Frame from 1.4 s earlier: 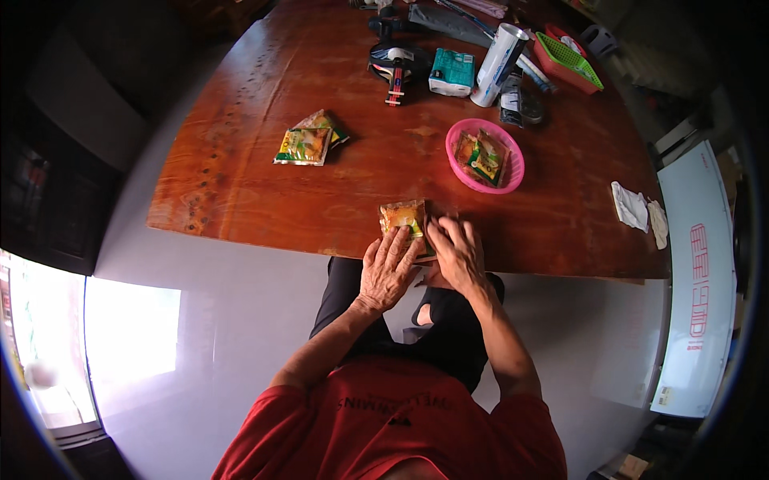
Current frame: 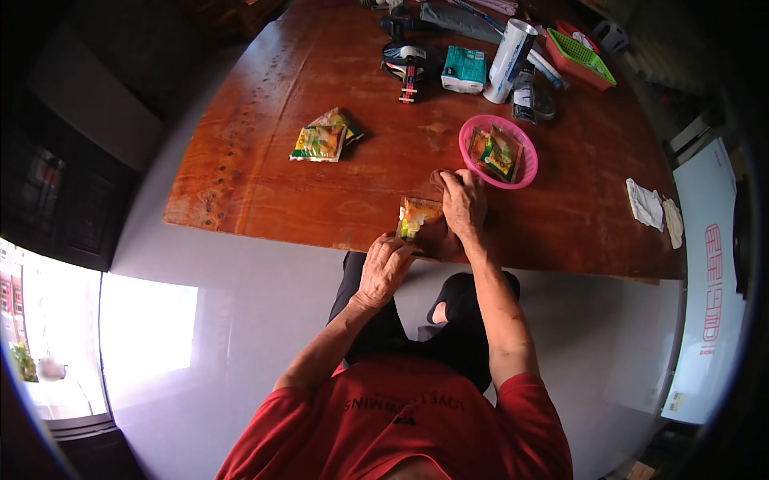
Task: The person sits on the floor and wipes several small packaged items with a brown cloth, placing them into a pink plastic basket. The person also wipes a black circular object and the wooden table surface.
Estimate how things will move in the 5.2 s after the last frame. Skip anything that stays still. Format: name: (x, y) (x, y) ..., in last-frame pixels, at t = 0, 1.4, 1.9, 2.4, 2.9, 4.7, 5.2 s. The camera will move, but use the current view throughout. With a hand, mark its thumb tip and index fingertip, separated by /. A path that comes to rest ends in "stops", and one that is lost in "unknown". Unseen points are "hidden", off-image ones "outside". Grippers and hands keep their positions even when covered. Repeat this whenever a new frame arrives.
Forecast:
brown cloth: (447, 235) (450, 249) (497, 246) (496, 246) (510, 227) (410, 199) (475, 242)
yellow-green snack packet: (419, 221) (420, 229) (447, 182) (510, 164) (504, 158) stops
yellow-green snack packet: (318, 144) (318, 144) (318, 144) (318, 144) (318, 144) (431, 203) (426, 211)
left hand: (409, 259)/(411, 252) (403, 257)/(407, 251) (426, 162)/(425, 158) (506, 173)/(513, 164) (405, 157)/(388, 124) (407, 249)/(409, 229) (410, 247)/(418, 226)
right hand: (446, 188)/(441, 176) (452, 223)/(450, 207) (508, 235)/(513, 217) (504, 237)/(511, 219) (513, 236)/(517, 219) (400, 217)/(399, 198) (484, 206)/(485, 195)

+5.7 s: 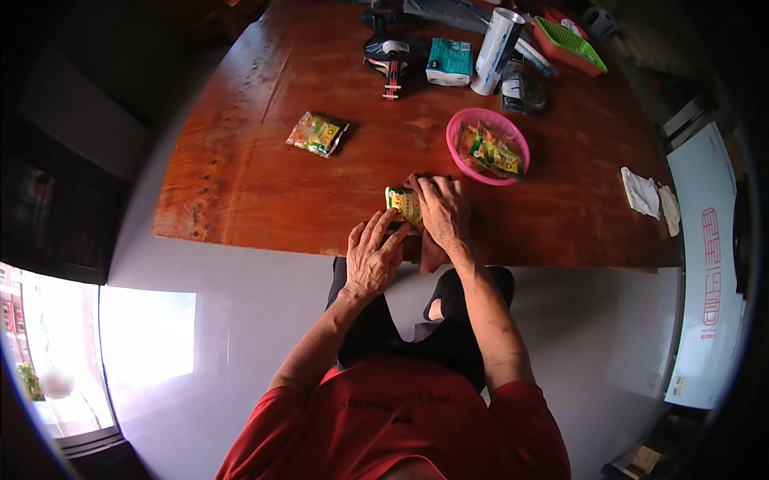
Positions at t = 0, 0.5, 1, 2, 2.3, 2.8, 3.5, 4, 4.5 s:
brown cloth: (430, 238) (452, 239) (438, 241) (461, 242) (422, 203) (488, 240) (419, 232) (445, 241) (416, 217)
yellow-green snack packet: (408, 208) (415, 220) (402, 223) (416, 221) (407, 221) (416, 216) (391, 221) (398, 224) (388, 212)
left hand: (397, 247)/(408, 226) (432, 259)/(428, 225) (433, 268)/(436, 239) (429, 264)/(430, 234) (427, 261)/(430, 232) (400, 215)/(403, 195) (369, 213)/(384, 203) (366, 211)/(390, 203) (360, 209)/(388, 203)
right hand: (419, 194)/(420, 182) (455, 217)/(451, 205) (414, 211)/(412, 203) (463, 256)/(454, 238) (428, 219)/(426, 204) (486, 229)/(487, 215) (405, 207)/(404, 199) (433, 200)/(430, 185) (421, 259)/(402, 241)

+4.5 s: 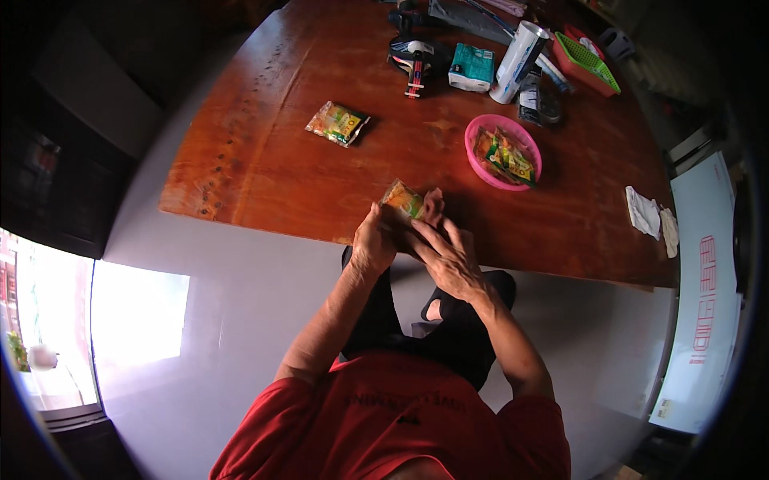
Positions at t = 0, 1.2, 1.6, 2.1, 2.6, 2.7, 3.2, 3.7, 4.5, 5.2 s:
brown cloth: (430, 214) (424, 211) (470, 231) (407, 204) (390, 204) (392, 191) (448, 213) (420, 226) (519, 242) (520, 242)
yellow-green snack packet: (405, 205) (404, 209) (413, 215) (402, 204) (408, 190) (408, 194) (409, 214) (399, 208) (413, 210) (492, 138)
left hand: (375, 201)/(402, 198) (377, 201)/(400, 198) (376, 199)/(402, 197) (372, 199)/(405, 193) (378, 198)/(405, 193) (379, 198)/(402, 192) (374, 201)/(398, 197) (372, 197)/(400, 191) (381, 205)/(390, 201) (473, 135)/(472, 124)
right hand: (430, 255)/(414, 236) (424, 224)/(429, 199) (470, 215)/(473, 193) (403, 243)/(393, 231) (402, 221)/(396, 204) (392, 212)/(386, 194) (435, 244)/(428, 223) (415, 206)/(413, 190) (531, 236)/(535, 219) (532, 241)/(543, 226)

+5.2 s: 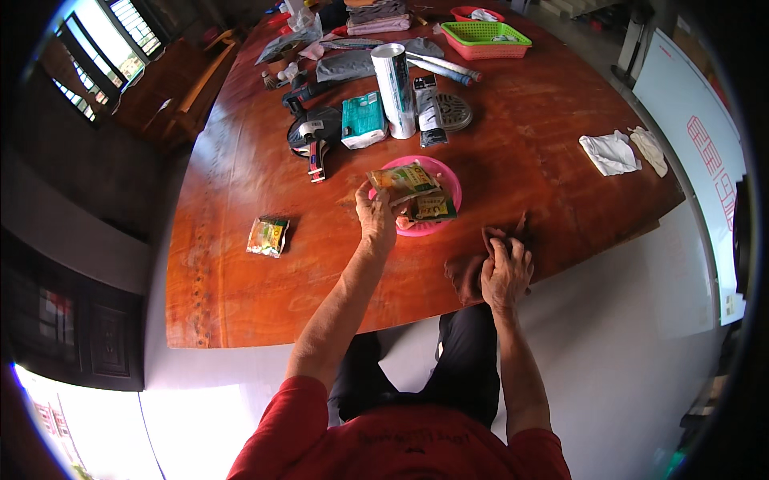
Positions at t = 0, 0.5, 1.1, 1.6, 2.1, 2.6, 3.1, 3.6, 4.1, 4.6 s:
brown cloth: (478, 266) (485, 259) (485, 254) (459, 275) (369, 254) (364, 265) (348, 270) (407, 259) (346, 262) (423, 269)
yellow-green snack packet: (268, 236) (268, 236) (284, 245) (373, 288) (369, 288) (357, 303) (362, 297) (367, 291) stops
left hand: (383, 190)/(380, 179) (405, 203)/(388, 179) (321, 271)/(300, 250) (358, 287)/(334, 267) (362, 285)/(343, 273) (344, 281)/(350, 286) stops
right hand: (491, 258)/(495, 240) (495, 257)/(497, 237) (499, 251)/(500, 232) (462, 261)/(463, 243) (380, 273)/(368, 258) (367, 294)/(353, 282) (352, 298)/(337, 284) (404, 277)/(399, 266) (338, 278)/(337, 269) (415, 256)/(409, 243)

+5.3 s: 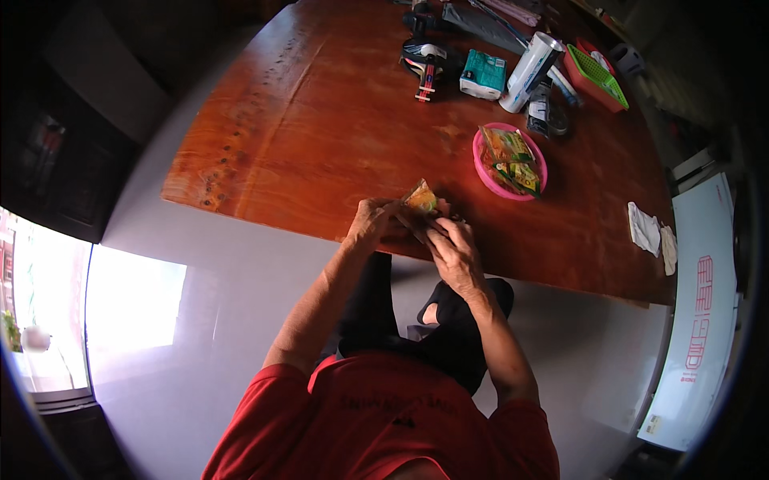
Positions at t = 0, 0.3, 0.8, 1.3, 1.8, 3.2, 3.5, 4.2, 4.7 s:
brown cloth: (430, 226) (478, 222) (446, 255) (434, 254) (438, 195) (475, 220) (458, 238) (496, 238) (452, 237)
yellow-green snack packet: (422, 206) (432, 216) (427, 217) (425, 216) (421, 220) (429, 220) (416, 212) (436, 156) (427, 219)
left hand: (399, 200)/(405, 205) (406, 202)/(407, 206) (408, 206)/(403, 207) (409, 206)/(404, 205) (411, 206)/(406, 204) (400, 202)/(404, 204) (399, 202)/(404, 203) (423, 163)/(430, 156) (400, 246)/(411, 237)
right hand: (433, 241)/(429, 227) (474, 228)/(476, 211) (447, 266)/(440, 255) (434, 259)/(429, 249) (432, 202)/(428, 186) (470, 236)/(467, 219) (435, 219)/(431, 197) (494, 252)/(496, 233) (454, 242)/(450, 226)

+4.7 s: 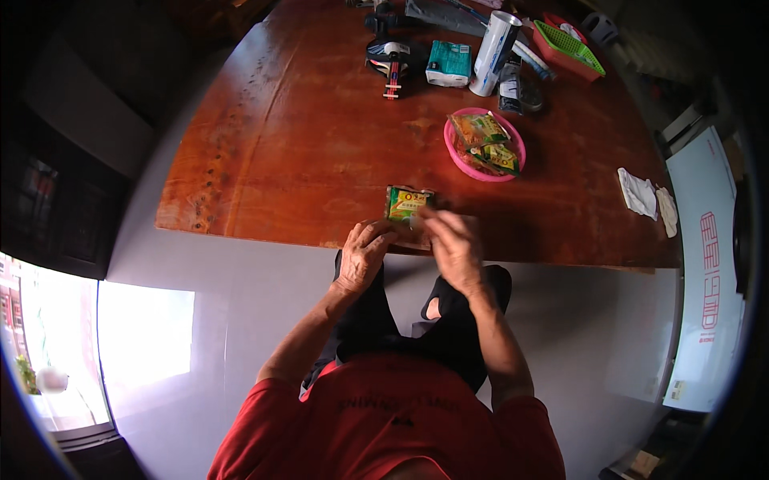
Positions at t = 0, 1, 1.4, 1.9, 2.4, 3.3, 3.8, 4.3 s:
brown cloth: (435, 228) (399, 191) (453, 232) (424, 224) (395, 200) (396, 193) (443, 206) (464, 219)
left hand: (386, 244)/(394, 234) (390, 246)/(397, 236) (392, 245)/(398, 235) (389, 241)/(394, 232) (388, 242)/(390, 236) (398, 246)/(400, 240) stops
right hand: (437, 233)/(430, 217) (398, 204)/(388, 190) (449, 205)/(447, 190) (421, 255)/(409, 244) (394, 219)/(385, 206) (392, 211)/(387, 190) (438, 243)/(441, 208) (461, 228)/(459, 215)

